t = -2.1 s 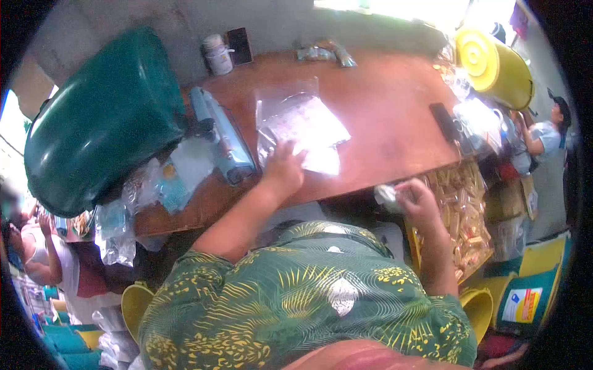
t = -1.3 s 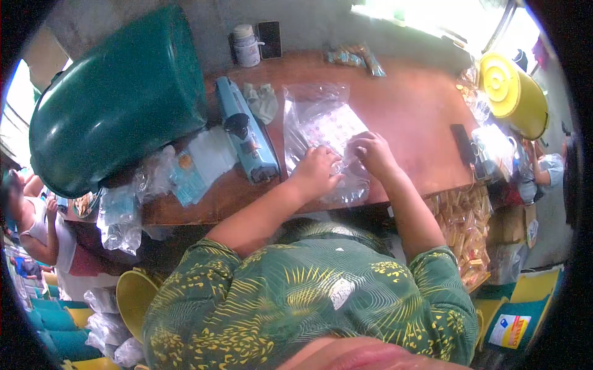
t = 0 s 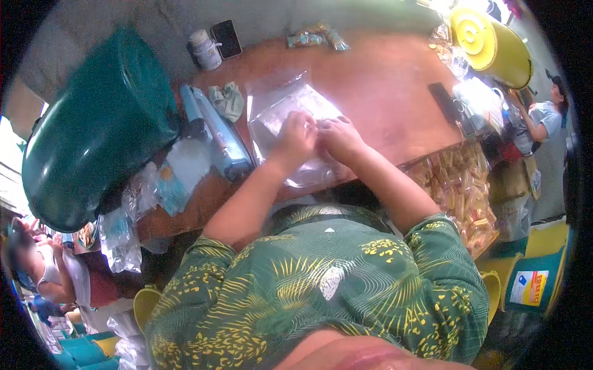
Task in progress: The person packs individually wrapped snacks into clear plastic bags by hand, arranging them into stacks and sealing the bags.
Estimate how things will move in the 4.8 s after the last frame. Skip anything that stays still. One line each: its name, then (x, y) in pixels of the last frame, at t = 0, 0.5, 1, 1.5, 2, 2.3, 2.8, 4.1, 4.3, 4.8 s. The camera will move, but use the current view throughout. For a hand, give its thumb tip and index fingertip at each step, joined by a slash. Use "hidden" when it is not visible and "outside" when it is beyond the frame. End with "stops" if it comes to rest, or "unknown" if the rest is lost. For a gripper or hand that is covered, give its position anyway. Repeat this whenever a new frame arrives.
stack of small whitish plastic bags: (296, 113) (297, 111) (293, 115) (292, 117) (287, 113) (286, 128) (272, 125) (296, 135) (297, 137) (284, 112)
clear plastic bag: hidden hidden hidden hidden hidden hidden hidden (296, 101) (294, 105) (391, 127)
left hand: (316, 130)/(310, 121) (297, 121)/(301, 117) (316, 147)/(305, 131) (302, 133)/(296, 132) (312, 141)/(306, 139) (330, 186)/(330, 159) (335, 162)/(326, 140) (319, 150)/(307, 125) (308, 150)/(294, 124) (268, 117)/(257, 91)
right hand: (323, 139)/(317, 131) (313, 128)/(310, 123) (320, 146)/(311, 152) (314, 157)/(311, 149) (295, 155)/(283, 136) (300, 137)/(301, 135) (309, 156)/(305, 153) (295, 95)/(302, 90) (298, 97)/(302, 90) (403, 102)/(410, 100)

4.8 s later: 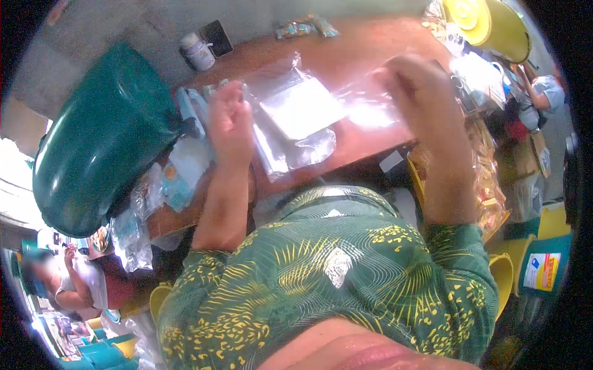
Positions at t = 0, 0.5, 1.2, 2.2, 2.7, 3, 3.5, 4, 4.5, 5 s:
clear plastic bag: (368, 104) (338, 161) (294, 96) (323, 78) (325, 69) stops
bunch of wrapped golden snacks: hidden hidden (459, 207) (418, 137) (340, 117) stops
left hand: (253, 108)/(241, 85) (331, 152)/(338, 145) (336, 113)/(342, 94) (341, 112)/(337, 104) (335, 126)/(331, 107) (336, 122)/(331, 107) (342, 130)/(335, 101) (342, 133)/(332, 108) (342, 135)/(329, 112) (341, 130)/(329, 112)
right hand: (377, 76)/(386, 74) (355, 164)/(366, 163) (457, 214)/(465, 208) (424, 156)/(436, 143) (367, 142)/(372, 128) (362, 140)/(365, 124) (349, 134)/(353, 123) (447, 145)/(448, 138) (448, 150)/(451, 152) (443, 147)/(454, 149)

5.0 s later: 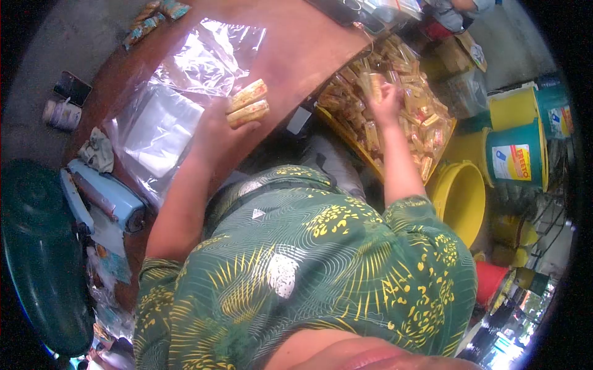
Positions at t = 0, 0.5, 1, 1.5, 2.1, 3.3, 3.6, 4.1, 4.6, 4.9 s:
clear plastic bag: (213, 58) (211, 61) (189, 71) (193, 72) (182, 90) (149, 52) (210, 88) (216, 85) (227, 76) (241, 77)
bunch of wrapped golden snacks: (247, 104) (250, 106) (249, 104) (257, 100) (255, 92) (253, 126) (270, 98) (251, 103) (244, 94) (251, 89)
left hand: (252, 122)/(232, 107) (255, 135)/(239, 98) (260, 134)/(236, 80) (255, 133)/(231, 90) (258, 132)/(224, 83) (172, 92)/(164, 68) (244, 125)/(241, 97) (240, 150)/(227, 115) (223, 133)/(211, 114) (224, 125)/(217, 112)
right hand: (370, 91)/(382, 88) (261, 89)/(264, 70) (347, 56)/(356, 42) (404, 86)/(413, 80) (259, 55)/(249, 50) (261, 175)/(247, 108) (265, 128)/(279, 85) (264, 137)/(265, 84) (271, 111)/(270, 90) (284, 100)/(277, 87)

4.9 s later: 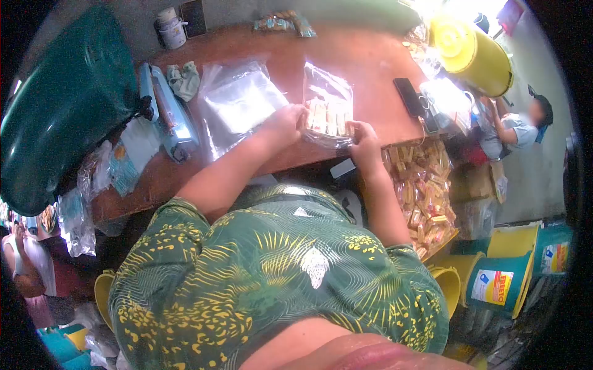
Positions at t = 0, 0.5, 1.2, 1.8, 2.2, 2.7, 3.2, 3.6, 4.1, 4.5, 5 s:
clear plastic bag: (328, 105) (327, 122) (313, 98) (311, 87) stops
bunch of wrapped golden snacks: (328, 118) (326, 115) (311, 86) (307, 72) stops
bunch of wrapped golden snacks: hidden hidden hidden hidden (404, 189) (374, 146) (334, 132) (339, 130) (338, 131) (336, 131) (334, 127)
left hand: (303, 128)/(304, 116) (303, 124)/(303, 114) (298, 97)/(295, 91) (417, 261)/(428, 262) (379, 144)/(387, 141) (374, 167)/(373, 133) (335, 141)/(339, 120) (337, 143)/(339, 118) (332, 142)/(337, 119) (331, 143)/(335, 118) (332, 140)/(331, 111)
right hand: (348, 139)/(349, 127) (350, 137)/(352, 121) (337, 131)/(349, 112) (411, 187)/(412, 191) (403, 189)/(408, 193) (370, 159)/(375, 152) (346, 127)/(342, 126) (384, 192)/(394, 185) (407, 222)/(410, 223) (403, 217)/(408, 216) (398, 206)/(414, 209)

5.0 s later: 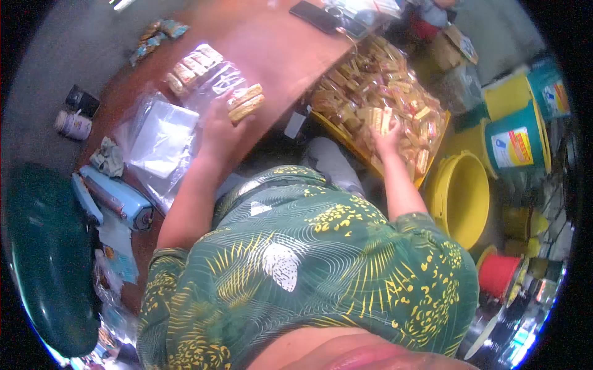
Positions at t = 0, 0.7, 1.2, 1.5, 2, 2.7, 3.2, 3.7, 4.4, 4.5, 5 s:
bunch of wrapped golden snacks: (246, 103) (249, 115) (251, 117) (243, 103) (254, 115) (247, 109) (251, 102) (247, 101) (239, 137) (238, 115) (230, 90)
left hand: (251, 116)/(232, 91) (252, 127)/(237, 107) (252, 131)/(245, 106) (243, 120)/(234, 101) (255, 133)/(248, 109) (253, 129)/(232, 92) (255, 131)/(223, 79) (256, 122)/(229, 78) (209, 116)/(210, 96) (214, 119)/(212, 98) (247, 119)/(240, 91)
right hand: (370, 126)/(389, 120) (272, 75)/(278, 53) (263, 92)/(263, 79) (276, 66)/(281, 57) (271, 89)/(267, 81) (294, 62)/(293, 48) (258, 78)/(254, 71) (254, 133)/(246, 86) (252, 168)/(243, 118) (243, 141)/(245, 103) (243, 110)/(240, 86)

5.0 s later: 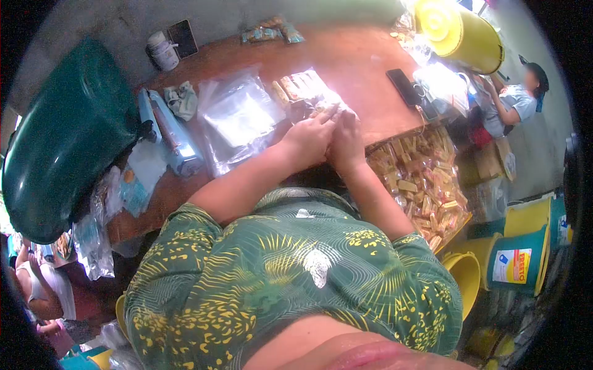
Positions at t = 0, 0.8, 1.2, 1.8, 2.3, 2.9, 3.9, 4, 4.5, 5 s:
clear plastic bag: (311, 100) (324, 113) (326, 120) (323, 113) (323, 113) (323, 113) (378, 97) (375, 98) (372, 102) (373, 104)
bunch of wrapped golden snacks: (298, 88) (304, 94) (305, 92) (305, 90) (305, 90) (305, 90) (362, 79) (359, 81) (351, 81) (351, 82)
bunch of wrapped golden snacks: (326, 111) (333, 121) (333, 118) (338, 107) (338, 107) (338, 107) (388, 95) (387, 99) stops
blue tape dispenser: hidden hidden hidden (481, 81) (462, 88) (487, 86) (414, 97) stops
left hand: (329, 140)/(336, 116) (346, 162)/(363, 147) (319, 126)/(326, 108) (333, 137)/(340, 117) (332, 143)/(332, 122) (344, 142)/(340, 118) (395, 115)/(400, 104) (387, 108)/(389, 95) (385, 107)/(383, 93) (386, 112)/(386, 96)
right hand: (328, 132)/(335, 112) (329, 136)/(330, 128) (341, 140)/(341, 123) (471, 110)/(470, 105) (459, 96)/(467, 97) (490, 98)/(496, 100) (394, 136)/(394, 135) (389, 129)/(387, 125) (385, 119)/(385, 116) (389, 124)/(392, 117)

